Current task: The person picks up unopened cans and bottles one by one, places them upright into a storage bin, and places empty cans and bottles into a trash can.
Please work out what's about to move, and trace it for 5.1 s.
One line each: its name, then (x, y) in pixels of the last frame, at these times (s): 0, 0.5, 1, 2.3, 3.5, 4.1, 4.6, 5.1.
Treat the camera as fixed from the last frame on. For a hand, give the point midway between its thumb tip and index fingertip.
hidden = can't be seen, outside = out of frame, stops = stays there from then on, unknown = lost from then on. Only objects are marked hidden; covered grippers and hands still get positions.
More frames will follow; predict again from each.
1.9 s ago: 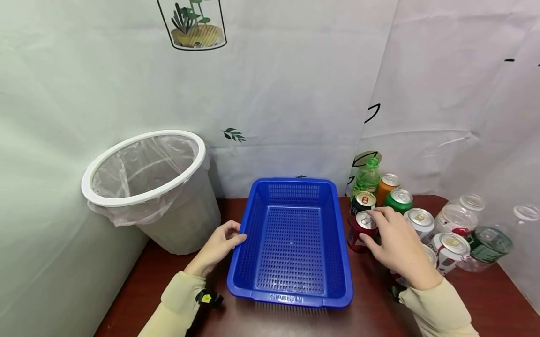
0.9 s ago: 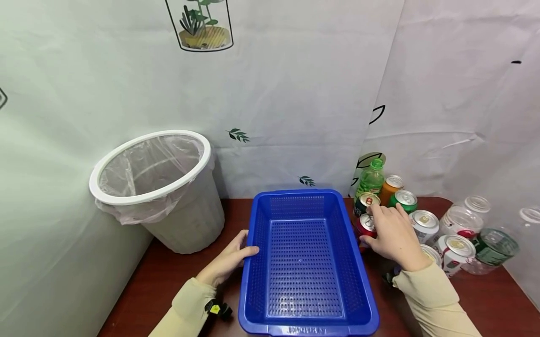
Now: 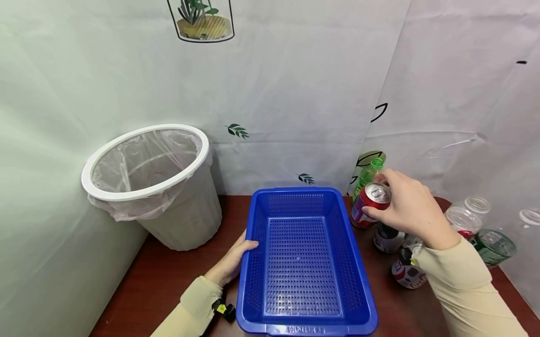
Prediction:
red soda can: (370, 205) (334, 202) (322, 209) (323, 214) stops
white and red cola can: (410, 269) (410, 269) (410, 269) (410, 269) (404, 268) (405, 268) (402, 269) (395, 267)
right hand: (369, 197) (330, 195) (317, 202) (324, 207) (410, 257) (412, 265) (408, 264) (399, 261)

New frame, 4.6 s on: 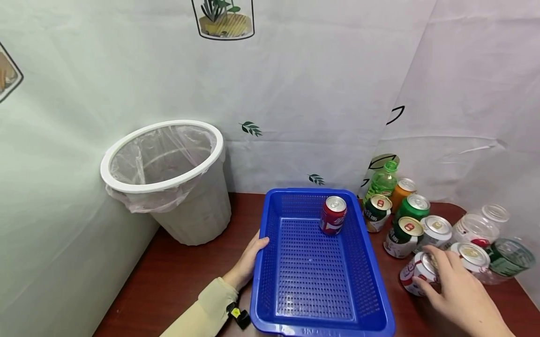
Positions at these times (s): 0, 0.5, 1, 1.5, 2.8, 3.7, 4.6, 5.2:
white and red cola can: (419, 273) (412, 270) (404, 251) (392, 231) (329, 228) (311, 222) (308, 218) (308, 216)
right hand: (421, 269) (412, 266) (404, 246) (391, 226) (320, 223) (304, 218) (302, 211) (301, 208)

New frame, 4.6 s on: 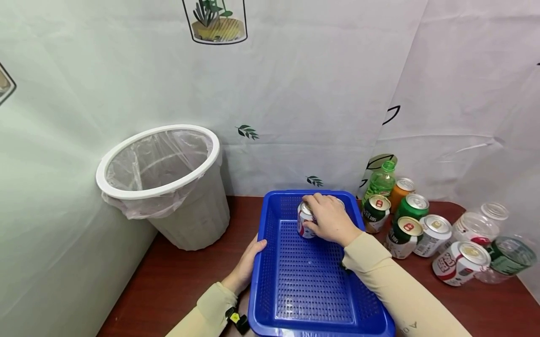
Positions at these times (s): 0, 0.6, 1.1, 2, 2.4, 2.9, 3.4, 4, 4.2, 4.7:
dark green and white can with gold top: (404, 237) (404, 237) (404, 237) (404, 237) (404, 237) (404, 237) (404, 237) (394, 237) stops
right hand: (300, 213) (299, 210) (299, 210) (317, 210) (342, 212) (368, 219) (386, 224) (397, 228) (399, 231) (400, 233)

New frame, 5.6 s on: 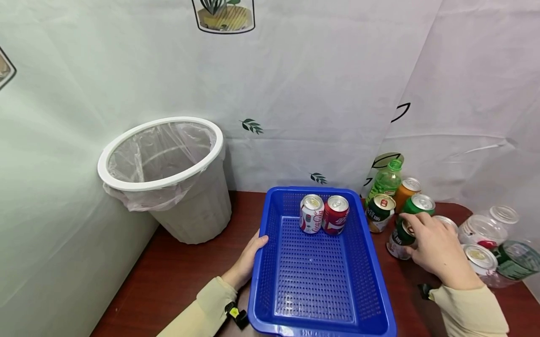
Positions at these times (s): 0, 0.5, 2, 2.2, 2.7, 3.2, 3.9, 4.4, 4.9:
dark green and white can with gold top: (402, 238) (398, 238) (392, 238) (393, 238) (391, 239) (387, 238) (391, 235) (394, 236) (397, 237)
right hand: (405, 234) (401, 235) (390, 241) (392, 242) (389, 241) (385, 241) (389, 237) (392, 237) (395, 237)

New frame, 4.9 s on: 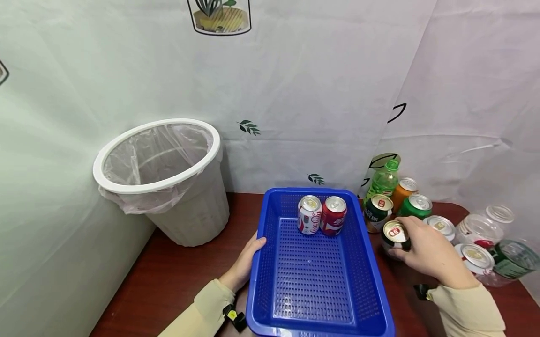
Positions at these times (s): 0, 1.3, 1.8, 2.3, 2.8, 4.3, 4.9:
dark green and white can with gold top: (394, 238) (395, 230) (394, 230) (388, 218) (351, 222) (289, 232) (286, 222)
right hand: (393, 238) (397, 229) (396, 225) (388, 214) (348, 217) (283, 231) (281, 216)

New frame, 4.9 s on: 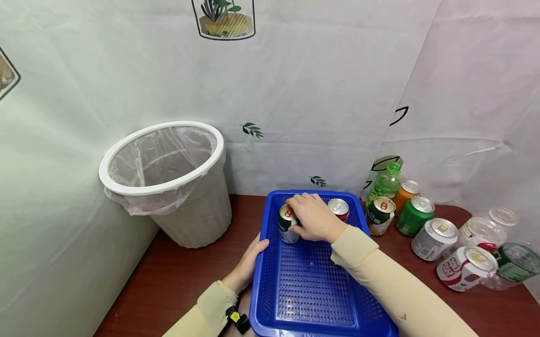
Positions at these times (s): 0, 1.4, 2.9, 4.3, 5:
white and red cola can: (466, 269) (466, 269) (466, 269) (459, 273) (455, 275)
right hand: (283, 218) (302, 214) (413, 238) (468, 261) (462, 269)

